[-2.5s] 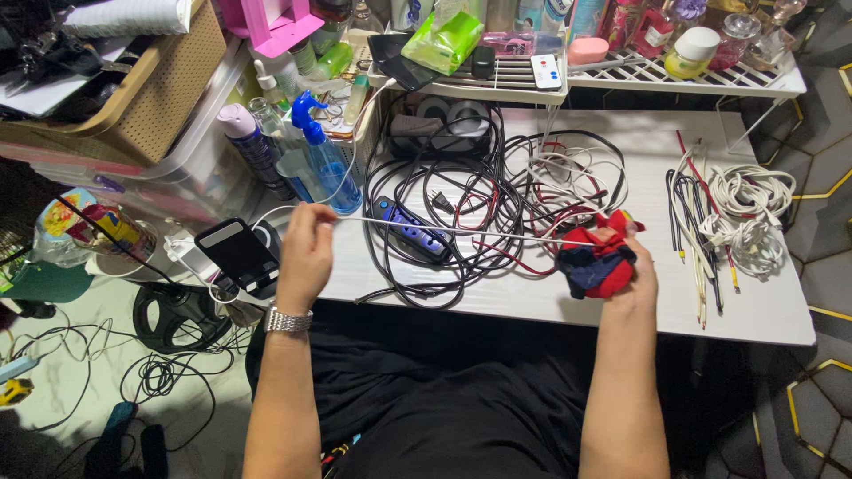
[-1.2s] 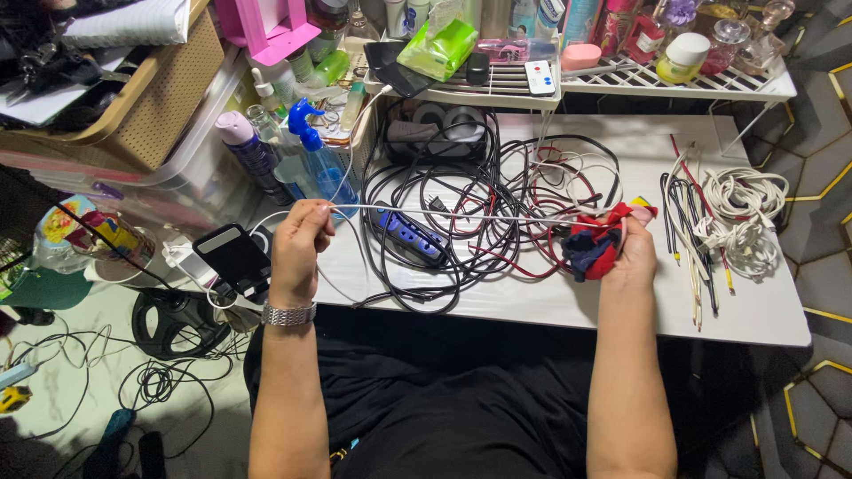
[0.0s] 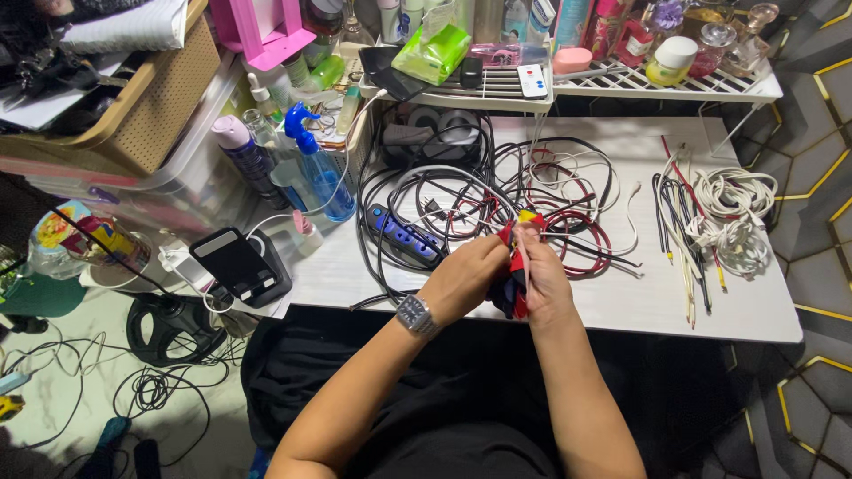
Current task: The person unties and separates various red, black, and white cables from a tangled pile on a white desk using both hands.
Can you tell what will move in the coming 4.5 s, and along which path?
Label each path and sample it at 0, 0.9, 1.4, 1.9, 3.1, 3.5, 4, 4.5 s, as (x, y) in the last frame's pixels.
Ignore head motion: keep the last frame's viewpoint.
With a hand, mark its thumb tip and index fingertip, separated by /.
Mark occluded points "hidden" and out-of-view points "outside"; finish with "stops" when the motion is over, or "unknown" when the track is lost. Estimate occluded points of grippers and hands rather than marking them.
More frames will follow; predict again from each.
red, navy and yellow cloth: (514, 266) (592, 238) (516, 245) (566, 247) (572, 246) (561, 237) (578, 237) (609, 246)
white cable: (453, 170) (453, 178) (491, 201) (451, 245) (443, 248) (467, 242) (470, 247) (421, 227)
left hand: (495, 271)/(500, 260) (355, 199)/(353, 195) (488, 272)/(496, 261) (350, 245)/(350, 235) (343, 250)/(338, 241) (385, 237)/(398, 216) (430, 251)/(433, 258) (287, 209)/(301, 212)
right hand: (527, 224)/(521, 226) (639, 226)/(613, 216) (524, 223)/(522, 215) (576, 221)/(584, 219) (602, 218)/(586, 221) (589, 211)/(580, 217) (601, 211)/(601, 207) (627, 216)/(616, 214)

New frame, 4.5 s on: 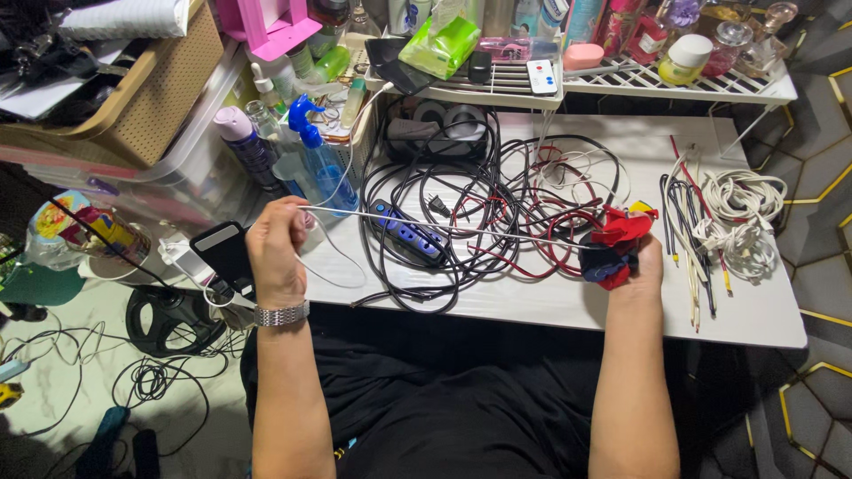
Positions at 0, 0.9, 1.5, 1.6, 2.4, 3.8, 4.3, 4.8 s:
red, navy and yellow cloth: (615, 246) (544, 208) (595, 224) (613, 216) (710, 60) (478, 231) (604, 160) (482, 173)
white cable: (426, 224) (520, 340) (556, 198) (581, 188) (595, 63) (633, 172) (564, 160) (555, 147)
left hand: (291, 204)/(305, 207) (508, 212)/(506, 202) (356, 189)/(356, 186) (346, 196)/(347, 194) (355, 209)/(352, 208) (433, 216)/(435, 216) (340, 226)/(339, 229) (450, 206)/(449, 202)
right hand: (634, 216)/(623, 214) (560, 205)/(545, 208) (595, 208)/(592, 201) (617, 190)/(617, 185) outside (475, 224)/(473, 222) (600, 171)/(592, 154) (504, 182)/(500, 179)

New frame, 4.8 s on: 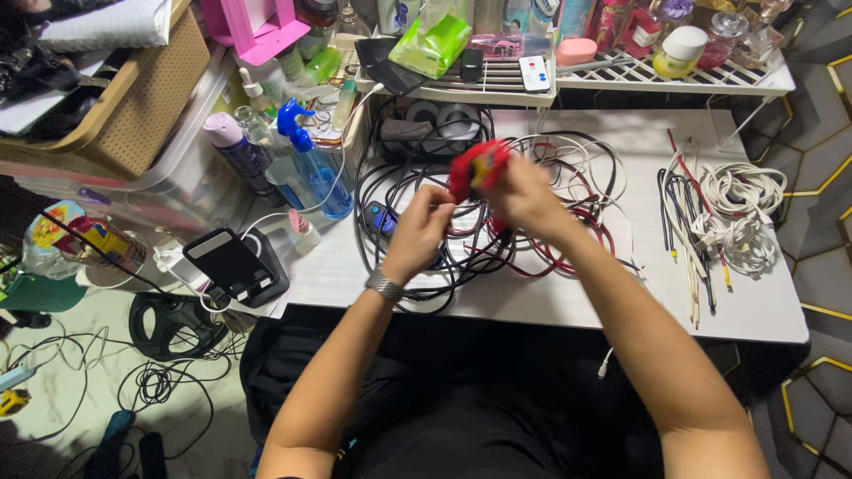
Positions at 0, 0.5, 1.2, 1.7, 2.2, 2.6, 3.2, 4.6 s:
red, navy and yellow cloth: (479, 173) (590, 169) (585, 102) (653, 150) (473, 228) (572, 180) (624, 174) (619, 121)
white cable: (552, 146) (546, 170) (574, 35) (592, 134) (599, 148) (529, 178) (557, 176) (540, 144)
left hand: (447, 207)/(446, 203) (325, 205)/(324, 204) (455, 230)/(460, 227) (410, 212)/(408, 209) (458, 215)/(461, 205) (347, 205)/(345, 203) (348, 197)/(356, 181) (383, 175)/(383, 166)
right hand: (502, 182)/(498, 179) (588, 184)/(584, 160) (626, 53)/(600, 55) (640, 150)/(661, 144) (488, 230)/(477, 221) (566, 189)/(559, 177) (617, 179)/(620, 167) (618, 125)/(619, 146)

